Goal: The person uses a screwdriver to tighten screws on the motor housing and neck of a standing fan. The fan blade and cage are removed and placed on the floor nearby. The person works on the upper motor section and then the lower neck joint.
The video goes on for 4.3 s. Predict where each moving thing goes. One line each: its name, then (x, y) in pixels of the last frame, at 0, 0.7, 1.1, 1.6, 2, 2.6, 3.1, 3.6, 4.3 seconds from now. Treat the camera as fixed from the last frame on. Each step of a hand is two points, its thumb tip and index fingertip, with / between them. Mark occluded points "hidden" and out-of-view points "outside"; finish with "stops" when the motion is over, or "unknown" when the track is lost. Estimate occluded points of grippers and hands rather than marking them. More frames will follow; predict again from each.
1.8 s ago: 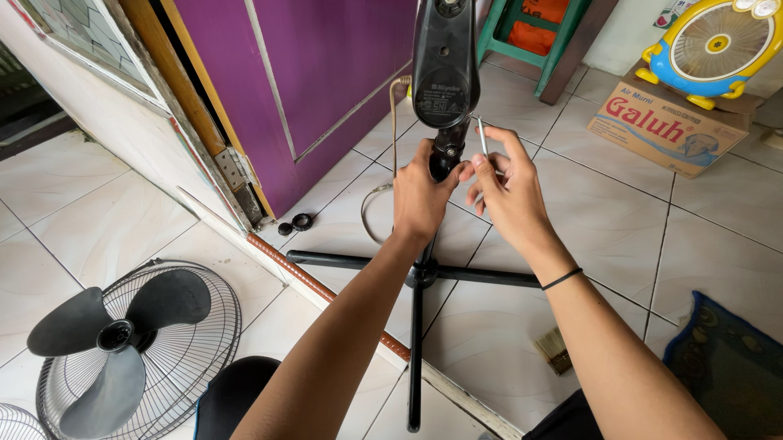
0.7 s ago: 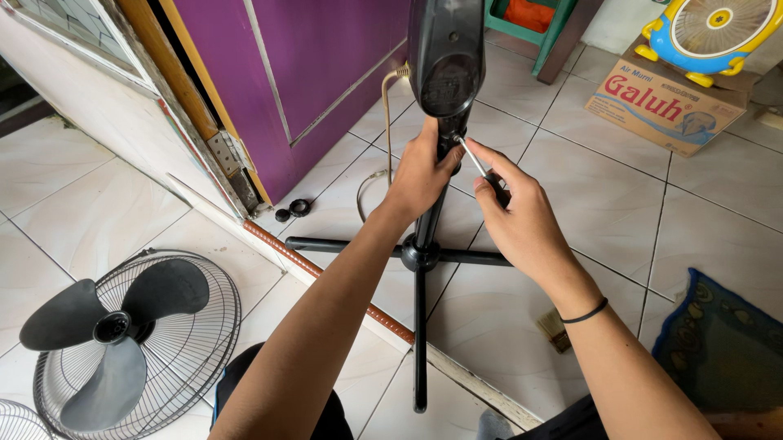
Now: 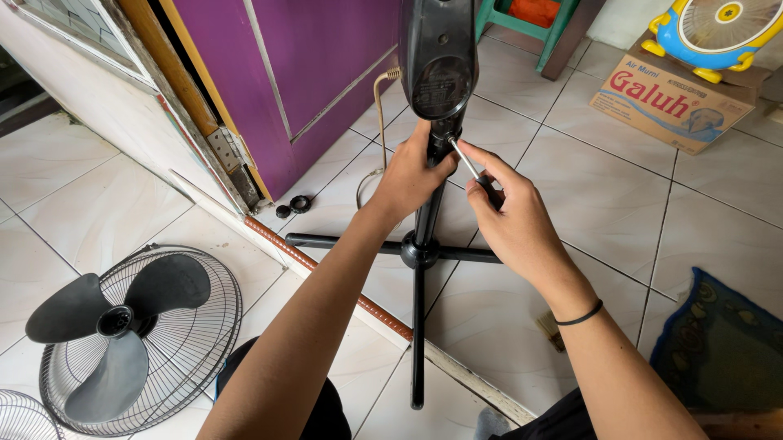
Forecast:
black-handled screwdriver: (481, 178) (484, 179) (485, 175) (478, 185) (477, 185) (476, 184) (475, 177) (471, 169) (473, 162)
left hand: (455, 159)/(446, 124) (457, 152)/(451, 122) (461, 149)/(443, 107) (452, 148)/(446, 104) (448, 145)/(442, 107) (444, 176)/(448, 103) (445, 166)/(430, 90) (453, 168)/(444, 93) (454, 164)/(461, 86)
right hand: (467, 187)/(458, 143) (468, 188)/(460, 145) (474, 187)/(465, 137) (468, 191)/(464, 153) (462, 189)/(459, 147) (478, 184)/(463, 156) (482, 169)/(455, 159) (472, 156)/(452, 153) (481, 148)/(447, 148)

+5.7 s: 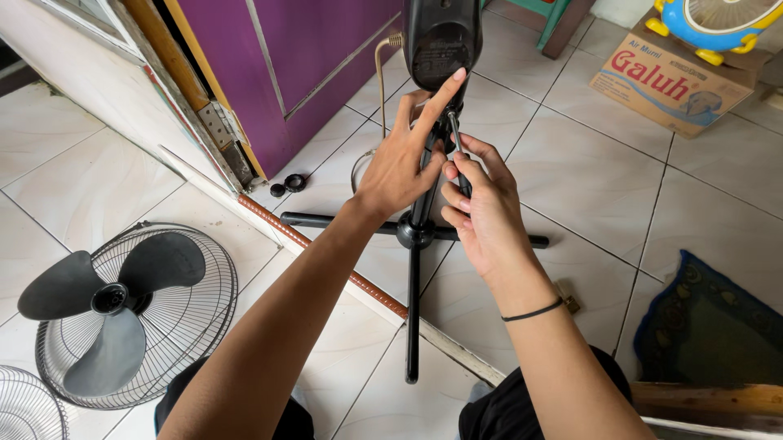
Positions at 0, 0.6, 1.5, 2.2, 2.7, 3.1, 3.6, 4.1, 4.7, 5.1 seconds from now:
black-handled screwdriver: (461, 155) (474, 153) (474, 156) (478, 154) (478, 151) (480, 149) (487, 144) (472, 155) (476, 147) (479, 146)
left hand: (432, 154)/(453, 77) (420, 158)/(454, 83) (428, 160)/(463, 103) (441, 155)/(464, 98) (442, 157)/(461, 100) (439, 161)/(462, 103) (436, 163)/(461, 99) (438, 163)/(462, 96) (438, 159)/(462, 95) (441, 156)/(450, 94)
right hand: (460, 158)/(453, 141) (471, 146)/(474, 129) (485, 163)/(492, 138) (479, 155)/(487, 146) (484, 148)/(493, 145) (488, 148)/(497, 152) (502, 141)/(501, 136) (467, 164)/(474, 150) (485, 144)/(492, 144) (479, 156)/(491, 143)

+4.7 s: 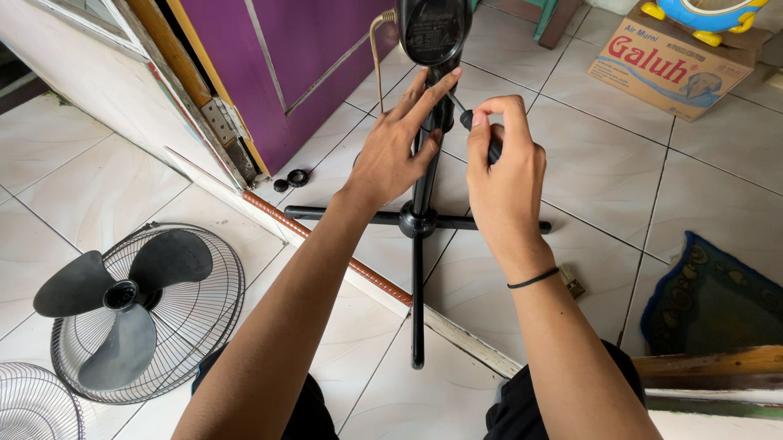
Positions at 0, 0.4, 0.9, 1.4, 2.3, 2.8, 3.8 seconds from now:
left hand: (433, 136)/(454, 70) (435, 132)/(443, 70) (447, 100)/(432, 69) (447, 98)/(436, 78) (433, 104)/(422, 72) (440, 132)/(447, 74) (447, 133)/(447, 73)

